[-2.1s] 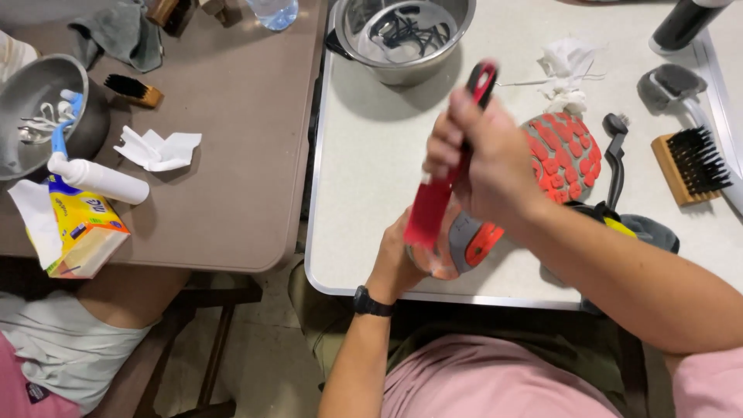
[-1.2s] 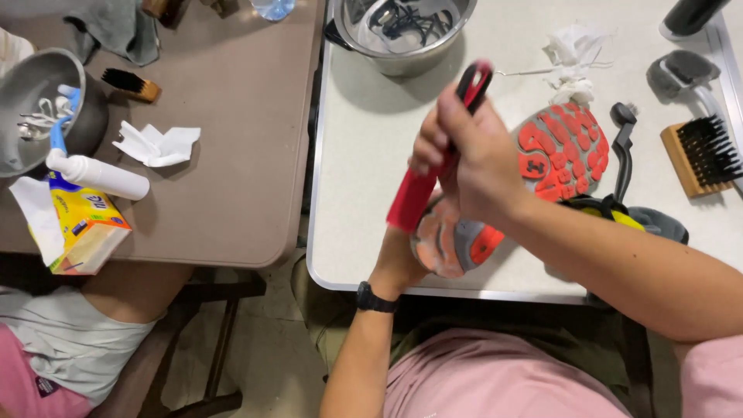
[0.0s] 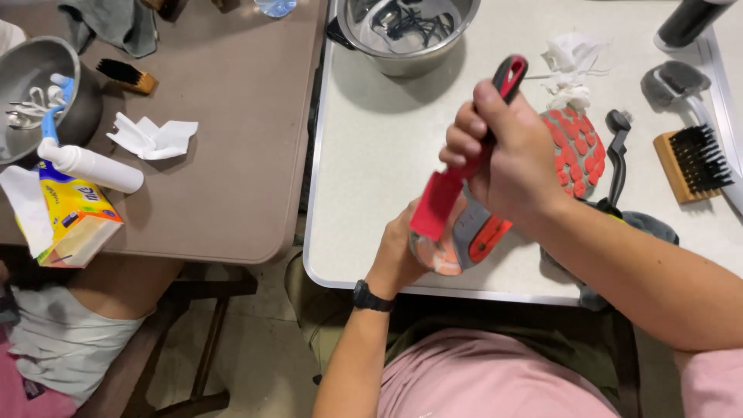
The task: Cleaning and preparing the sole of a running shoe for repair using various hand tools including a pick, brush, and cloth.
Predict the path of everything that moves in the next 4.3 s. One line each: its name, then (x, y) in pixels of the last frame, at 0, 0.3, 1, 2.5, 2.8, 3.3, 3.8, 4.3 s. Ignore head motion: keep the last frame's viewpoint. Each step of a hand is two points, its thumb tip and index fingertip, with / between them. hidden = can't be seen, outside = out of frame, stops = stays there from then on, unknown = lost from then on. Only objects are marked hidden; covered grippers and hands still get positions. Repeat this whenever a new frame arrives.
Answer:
red and black wire brush: (468, 151) (490, 144) (493, 175) (512, 115) (495, 144) (445, 224) (507, 138) (459, 209)
left hand: (443, 240)/(437, 201) (455, 251)/(437, 192) (449, 243)/(438, 191) (440, 241)/(432, 192) (436, 236)/(431, 193) (441, 246)/(436, 196) (450, 248)/(437, 192) (449, 249)/(436, 193)
right hand: (463, 101)/(473, 123) (486, 95)/(495, 121) (496, 124)/(498, 143) (516, 64)/(518, 93) (505, 89)/(511, 113) (452, 155)/(455, 181) (512, 87)/(509, 120) (469, 133)/(470, 157)

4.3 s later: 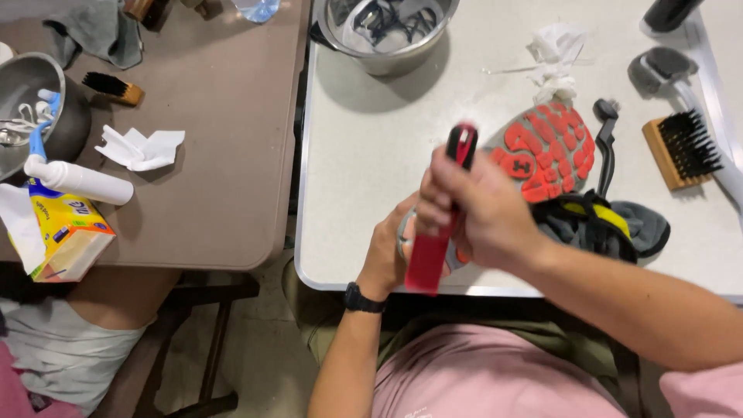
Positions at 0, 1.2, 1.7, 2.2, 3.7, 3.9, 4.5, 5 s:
red and black wire brush: (443, 209) (402, 254) (399, 214) (436, 148) (633, 118) (524, 214) (478, 281) (466, 278)
left hand: (441, 248)/(425, 192) (421, 241)/(416, 225) (425, 242)/(414, 232) (420, 238)/(412, 219) (449, 262)/(423, 193) (444, 254)/(421, 191) (447, 244)/(426, 182) (444, 243)/(425, 180)
right hand: (450, 132)/(453, 156) (378, 201)/(389, 204) (372, 187)/(381, 201) (418, 122)/(430, 139) (706, 105)/(720, 82) (512, 241)/(581, 219) (473, 266)/(459, 244) (455, 275)/(453, 277)

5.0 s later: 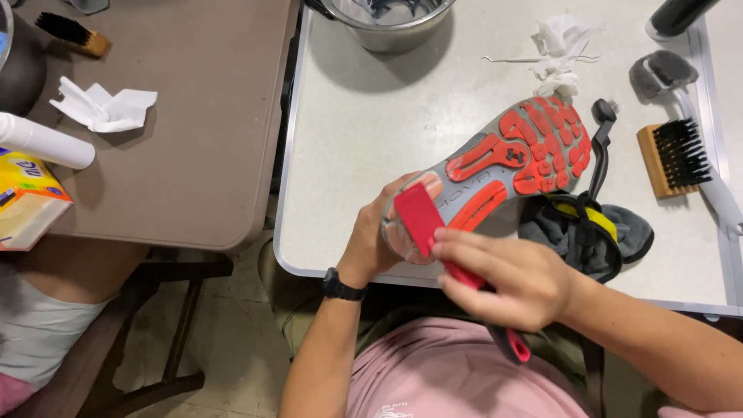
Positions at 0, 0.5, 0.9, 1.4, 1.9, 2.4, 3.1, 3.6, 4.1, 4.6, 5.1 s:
red and black wire brush: (464, 274) (463, 282) (480, 221) (474, 227) (472, 253) (587, 153) (495, 248) (497, 241) (508, 232) (507, 238) (480, 252)
left hand: (438, 235)/(424, 168) (436, 235)/(423, 171) (435, 233)/(420, 170) (435, 236)/(419, 172) (435, 235)/(419, 170) (441, 251)/(420, 178) (444, 254)/(422, 177) (442, 252)/(419, 176) (441, 247)/(422, 178) (433, 238)/(424, 176) (440, 245)/(422, 173)
right hand: (453, 270)/(450, 272) (454, 298)/(443, 297) (468, 250)/(458, 245) (469, 246)/(456, 240) (460, 260)/(445, 255) (581, 167)/(575, 146) (471, 244)/(474, 241) (468, 233)/(466, 234) (475, 232)/(473, 233) (485, 239)/(487, 233) (460, 243)/(458, 239)

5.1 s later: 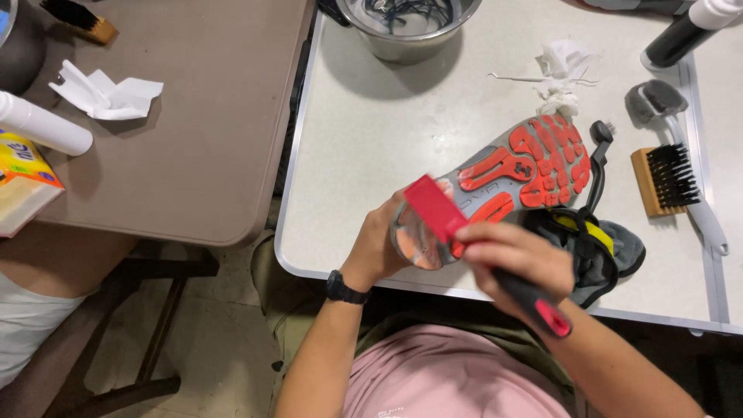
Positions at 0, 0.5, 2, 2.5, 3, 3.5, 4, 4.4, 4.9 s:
red and black wire brush: (488, 255) (465, 279) (517, 224) (510, 223) (540, 229) (487, 236) (461, 253) (479, 224) (456, 305)
right hand: (468, 246)/(467, 242) (452, 273)/(447, 267) (489, 237)/(490, 241) (481, 248)/(481, 245) (500, 235)/(518, 229) (465, 221)/(467, 215) (457, 252)/(441, 234) (475, 226)/(457, 212) (454, 285)/(432, 261)

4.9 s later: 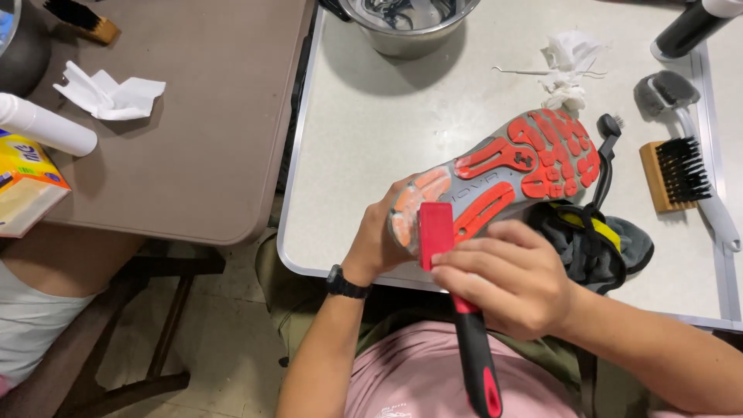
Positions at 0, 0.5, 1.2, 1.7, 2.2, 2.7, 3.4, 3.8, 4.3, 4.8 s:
red and black wire brush: (462, 304) (456, 304) (460, 287) (446, 307) (456, 290) (470, 241) (510, 330) (470, 291) (483, 257) (481, 277)
left hand: (452, 243)/(430, 165) (428, 228)/(424, 174) (436, 237)/(425, 177) (440, 241)/(428, 175) (436, 231)/(431, 178) (443, 242)/(432, 174) (442, 239)/(429, 178) (437, 241)/(428, 180) (439, 234)/(430, 169) (446, 248)/(430, 177)
right hand: (459, 283)/(437, 259) (453, 279)/(436, 265) (454, 258)/(439, 244) (443, 289)/(431, 261) (447, 278)/(436, 252) (464, 249)/(436, 230) (489, 316)/(471, 302) (460, 284)/(443, 261) (477, 284)/(449, 261) (470, 300)/(450, 276)

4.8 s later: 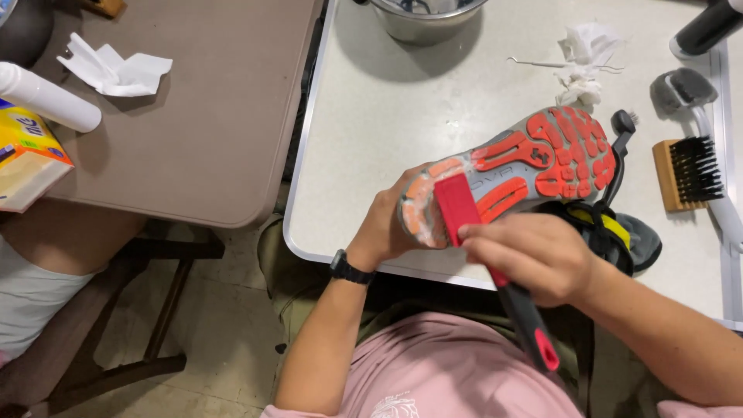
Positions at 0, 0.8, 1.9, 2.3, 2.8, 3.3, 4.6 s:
red and black wire brush: (496, 272) (562, 279) (526, 205) (554, 163) (489, 186) (483, 220) (510, 207)
gray running shoe with orange sole: (507, 174) (506, 173) (503, 176) (496, 180) stops
right hand: (485, 294)/(464, 270) (519, 264)/(516, 245) (484, 217)/(489, 186) (526, 167)/(533, 150) (472, 200)/(466, 195) (457, 215)/(445, 218) (505, 236)/(484, 210)

